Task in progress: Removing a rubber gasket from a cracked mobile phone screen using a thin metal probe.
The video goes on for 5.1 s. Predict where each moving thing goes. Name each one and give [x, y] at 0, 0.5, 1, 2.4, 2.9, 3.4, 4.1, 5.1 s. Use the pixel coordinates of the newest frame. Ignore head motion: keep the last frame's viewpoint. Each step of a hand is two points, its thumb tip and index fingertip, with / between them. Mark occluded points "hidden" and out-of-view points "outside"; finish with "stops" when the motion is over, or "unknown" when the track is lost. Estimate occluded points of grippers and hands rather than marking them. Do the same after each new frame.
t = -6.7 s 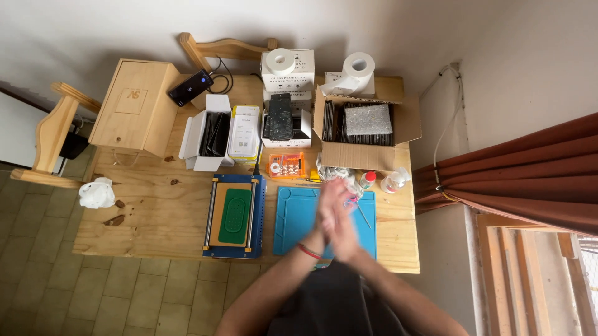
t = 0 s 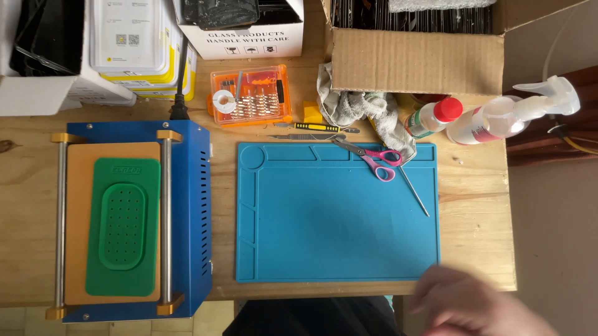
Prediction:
cracked phone screen: hidden hidden hidden hidden hidden [415, 70] [355, 155] [344, 185]

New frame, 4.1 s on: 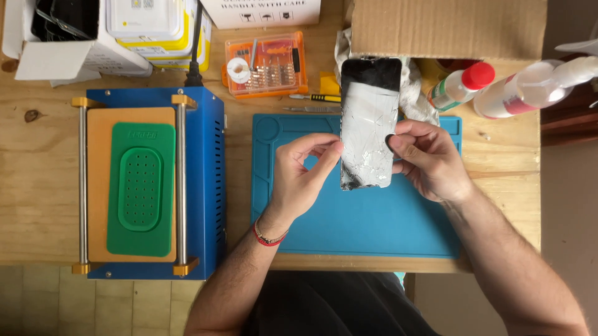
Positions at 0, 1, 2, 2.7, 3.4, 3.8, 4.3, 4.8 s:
cracked phone screen: [369, 124] [356, 157] [358, 158] [371, 159] [369, 159] [361, 167] [357, 172] [356, 171]
left hand: [342, 147]/[343, 141] [331, 171]/[333, 170] [360, 202]/[352, 152] [356, 186]/[361, 168] [352, 171]/[346, 170] [349, 165]/[339, 168] [348, 166]/[342, 155] [340, 167]/[338, 162]
right hand: [392, 140]/[385, 136] [375, 178]/[375, 177] [367, 207]/[360, 173] [373, 177]/[376, 161] [376, 174]/[376, 169] [370, 181]/[370, 178] [366, 179]/[363, 174] [364, 180]/[362, 174]

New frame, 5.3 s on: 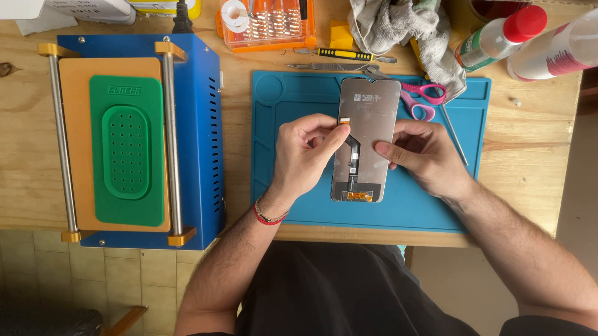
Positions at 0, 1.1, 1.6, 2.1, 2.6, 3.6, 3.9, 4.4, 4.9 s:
cracked phone screen: [365, 140] [361, 129] [361, 131] [350, 132] [350, 132] [349, 130] [349, 130] [393, 117] [346, 142]
left hand: [347, 130]/[345, 130] [335, 128]/[334, 124] [335, 129]/[334, 125] [332, 123]/[330, 120] [334, 122]/[331, 120] [332, 123]/[328, 123] [331, 123]/[327, 123] [374, 162]/[354, 133] [347, 167]/[341, 138]
right hand: [375, 148]/[373, 142] [363, 191]/[357, 179] [364, 193]/[359, 183] [373, 194]/[365, 189] [374, 195]/[366, 192] [368, 191]/[359, 189] [368, 190]/[360, 189] [390, 151]/[382, 151] [380, 183]/[359, 162]

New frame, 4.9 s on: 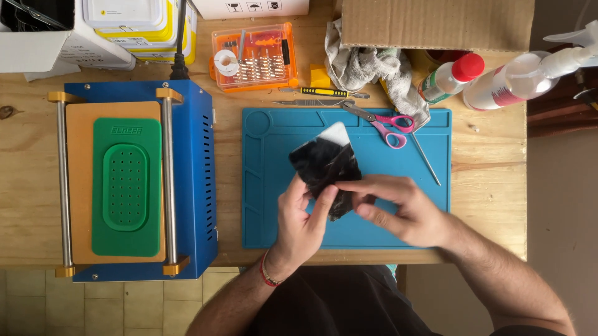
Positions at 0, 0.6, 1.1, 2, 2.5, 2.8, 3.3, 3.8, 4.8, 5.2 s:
cracked phone screen: [329, 168] [323, 194] [323, 194] [327, 193] [328, 193] [327, 193] [335, 187] [340, 184] [348, 219] [342, 228]
grey cloth rag: [374, 70] [353, 64] [341, 63] [349, 62] [355, 71] stops
left hand: [332, 191]/[325, 164] [320, 199]/[315, 176] [320, 200]/[315, 178] [323, 198]/[315, 181] [323, 198]/[317, 178] [321, 198]/[316, 175] [301, 191]/[322, 192] [312, 196]/[312, 221] [260, 206]/[336, 193] [339, 236]/[337, 229]
right hand: [361, 203]/[342, 186] [404, 89]/[402, 84] [378, 73]/[371, 70] [403, 78]/[397, 58] [386, 88]/[391, 90] [373, 171]/[362, 170] [346, 207]/[348, 211] [364, 197]/[360, 208] [379, 225]/[371, 201] [335, 186]/[330, 167]

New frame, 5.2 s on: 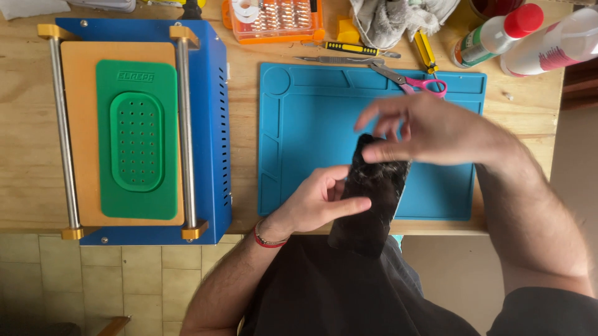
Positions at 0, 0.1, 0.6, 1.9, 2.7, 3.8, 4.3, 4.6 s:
cracked phone screen: [370, 196] [363, 191] [351, 174] [375, 178] [380, 161] [377, 179] stops
thin metal scalpel probe: [337, 60] [337, 60] [325, 57] [455, 111] [455, 106] [429, 129] [425, 127] [424, 129]
left hand: [368, 204]/[364, 197] [363, 195]/[358, 187] [348, 181]/[336, 189] [384, 176]/[364, 184] [392, 144]/[384, 153] [400, 159]/[376, 171] [395, 148]/[371, 166] [389, 141]/[365, 162]
right hand: [365, 151]/[359, 131] [349, 99]/[350, 89] [343, 55]/[355, 51] [460, 114]/[453, 93] [478, 87]/[420, 104] [396, 139]/[398, 138] [396, 134]/[398, 132] [395, 134]/[400, 130]

